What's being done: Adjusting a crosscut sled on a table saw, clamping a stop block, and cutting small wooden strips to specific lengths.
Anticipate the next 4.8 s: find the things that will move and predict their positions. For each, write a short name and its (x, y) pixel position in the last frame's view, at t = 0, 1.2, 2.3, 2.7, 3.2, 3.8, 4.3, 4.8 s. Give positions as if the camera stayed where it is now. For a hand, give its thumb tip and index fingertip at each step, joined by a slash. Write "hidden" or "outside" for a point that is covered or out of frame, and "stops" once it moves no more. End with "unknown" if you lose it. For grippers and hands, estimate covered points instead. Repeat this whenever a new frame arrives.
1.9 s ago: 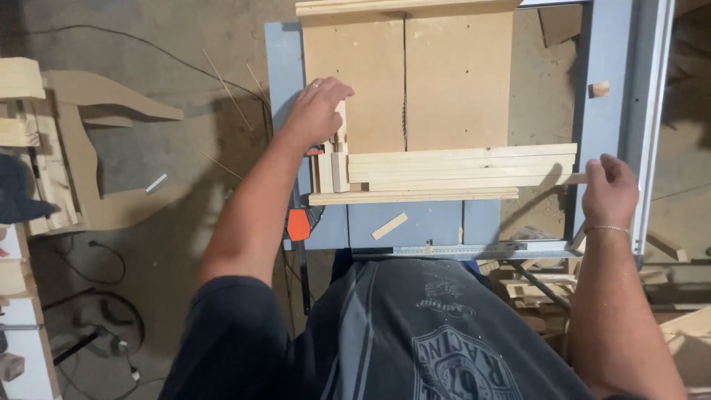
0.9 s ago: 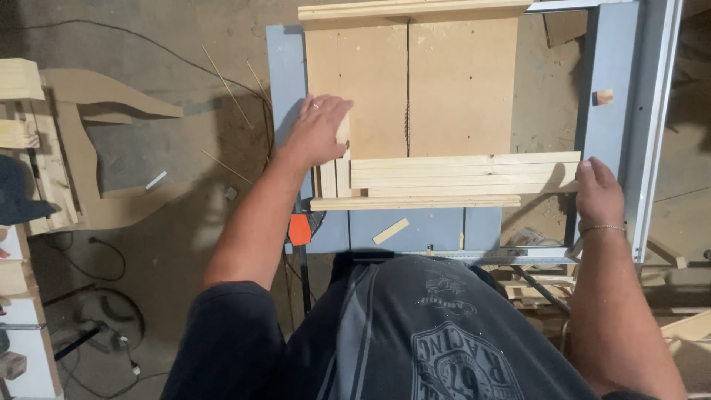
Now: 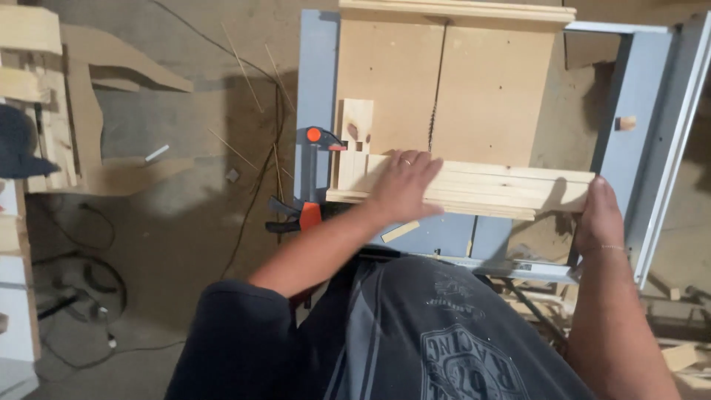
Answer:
bundle of long pine strips: (480, 186) (478, 181) (475, 171) (478, 177) stops
left hand: (441, 208)/(439, 158) (406, 211)/(408, 179) (416, 196)/(418, 174) (377, 117)/(365, 102) (374, 117)/(364, 102) (372, 117)/(364, 104) (374, 114)/(360, 100) (381, 135)/(361, 122)
right hand: (597, 181)/(580, 184) (455, 216)/(446, 163) (448, 207)/(441, 167) stops

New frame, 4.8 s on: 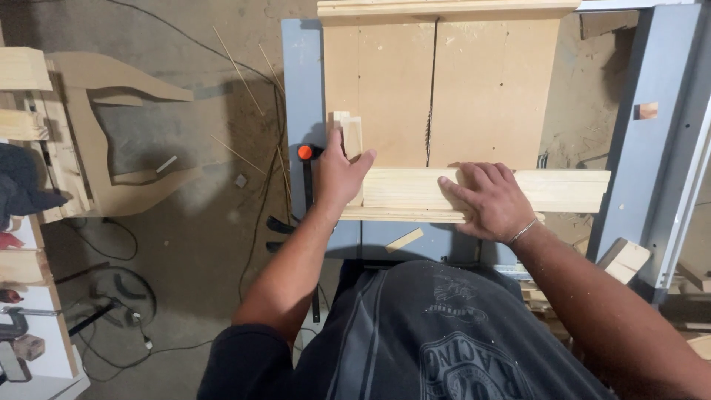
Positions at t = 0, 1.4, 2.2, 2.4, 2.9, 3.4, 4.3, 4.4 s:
left hand: (374, 154)/(353, 141) (361, 140)/(357, 112) (414, 229)/(416, 185) (416, 221)/(417, 184) (420, 223)/(420, 188) (406, 252)/(396, 239) (378, 261)/(375, 261) (386, 260)/(383, 260)
right hand: (456, 222)/(441, 183) (456, 225)/(441, 185) (517, 220)/(522, 191) (616, 187)/(626, 170) (499, 240)/(506, 185) (470, 223)/(452, 175) (470, 218)/(449, 171) (469, 219)/(448, 170)

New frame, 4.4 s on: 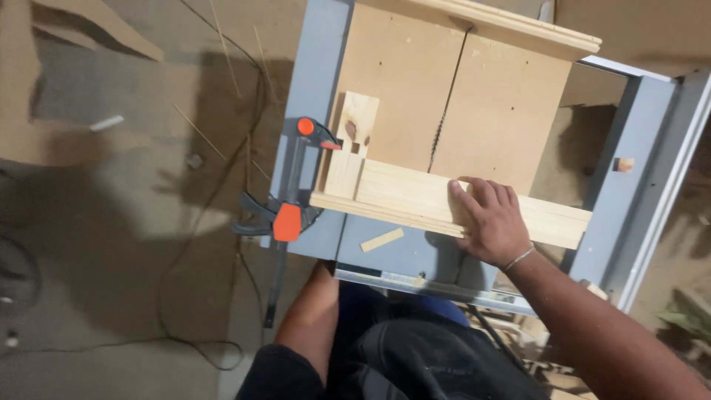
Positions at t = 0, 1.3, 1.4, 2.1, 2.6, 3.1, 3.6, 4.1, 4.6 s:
wooden crosscut sled: (444, 118) (444, 118) (444, 118) (439, 130) (447, 97) (460, 56) (466, 39) (446, 131) (437, 164)
bundle of long pine strips: (472, 203) (481, 215) (486, 215) (476, 212) (486, 182) (496, 143) (505, 122) (477, 216) (470, 243)
notched wooden spacer block: (361, 148) (361, 148) (361, 148) (361, 148) (361, 148) (361, 148) (361, 148) (361, 148) (353, 178)
left hand: (353, 273)/(349, 273) (352, 299)/(349, 296) (374, 287)/(368, 272) (385, 218)/(400, 173) (390, 189)/(406, 142) (398, 153)/(415, 102) (402, 136)/(422, 78) (384, 230)/(401, 178) (352, 181)/(373, 143)
right hand: (461, 238)/(452, 183) (456, 240)/(452, 190) (458, 243)/(455, 195) (468, 241)/(461, 192) (475, 213)/(470, 165) (482, 176)/(478, 127) (488, 152)/(486, 100) (465, 241)/(458, 195) (458, 273)/(452, 226)

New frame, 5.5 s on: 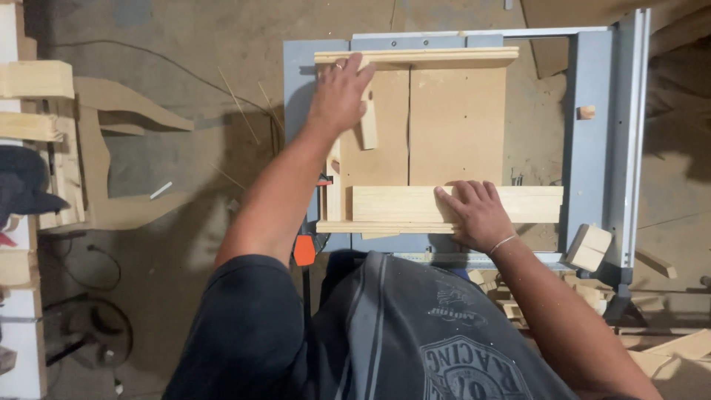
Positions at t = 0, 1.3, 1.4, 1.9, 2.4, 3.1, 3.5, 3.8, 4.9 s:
bundle of long pine strips: (455, 204) (456, 205) (457, 203) (462, 206) (461, 206) (450, 206) (448, 207) (449, 209) (438, 208)
small thin wood shim: (380, 236) (348, 241) (345, 242) (336, 206) (342, 199) hidden hidden hidden hidden
left hand: (356, 103)/(370, 76) (383, 264)/(375, 265) (366, 248)/(361, 258) (342, 206)/(335, 208) (341, 210)/(349, 187) (347, 188)/(352, 192) (346, 186)/(354, 194) (344, 187)/(354, 198) (386, 217)/(387, 193)
right hand: (454, 231)/(438, 191) (447, 237)/(436, 189) (447, 236)/(435, 190) (444, 227)/(445, 189) (559, 188)/(575, 179) (536, 186)/(560, 180) (550, 197)/(542, 208) (555, 207)/(551, 221) (456, 239)/(433, 211)

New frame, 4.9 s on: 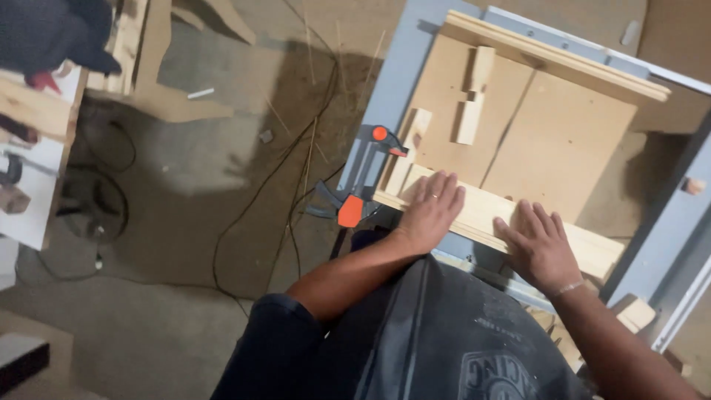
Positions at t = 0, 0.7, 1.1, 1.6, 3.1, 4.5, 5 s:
wooden crosscut sled: (507, 140) (507, 140) (507, 140) (507, 140) (565, 20) (507, 134) (507, 134)
bundle of long pine strips: (505, 223) (499, 215) (500, 216) (526, 205) (573, 106) (497, 195) (499, 205)
left hand: (450, 211)/(462, 188) (442, 210)/(451, 199) (438, 205)/(453, 184) (437, 202)/(464, 166) (477, 112)/(505, 64) (416, 248)/(411, 242) (387, 262)/(387, 262)
right hand: (506, 259)/(495, 223) (514, 258)/(501, 221) (516, 260)/(511, 211) (521, 241)/(519, 196) (561, 145)/(569, 101) (514, 236)/(511, 188) (501, 245)/(513, 193)

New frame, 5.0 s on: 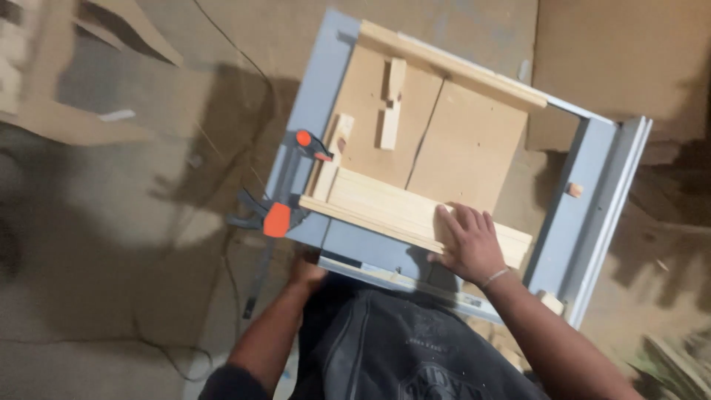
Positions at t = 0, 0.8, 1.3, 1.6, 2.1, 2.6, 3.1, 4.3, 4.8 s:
notched wooden spacer block: (393, 104) (393, 104) (393, 104) (399, 103) (390, 100) (341, 218) (369, 232) (385, 234) (382, 236)
single long pine strip: hidden (446, 211) (287, 195) (133, 195) (204, 275) (228, 257) (249, 286) (271, 292) (272, 286)
left hand: (328, 288)/(329, 288) (368, 246)/(367, 243) (279, 192)/(283, 182) (154, 213)/(164, 207) (200, 270)/(207, 266) (239, 260)/(241, 239) (279, 277)/(275, 259) (298, 284)/(287, 261) (301, 282)/(288, 260)
right hand: (432, 259)/(438, 208) (514, 248)/(519, 233) (413, 272)/(417, 245) (362, 135)/(366, 128) (371, 89)/(387, 105) (330, 263)/(315, 231) (366, 285)/(353, 253) (383, 295)/(371, 260) (383, 294)/(371, 261)

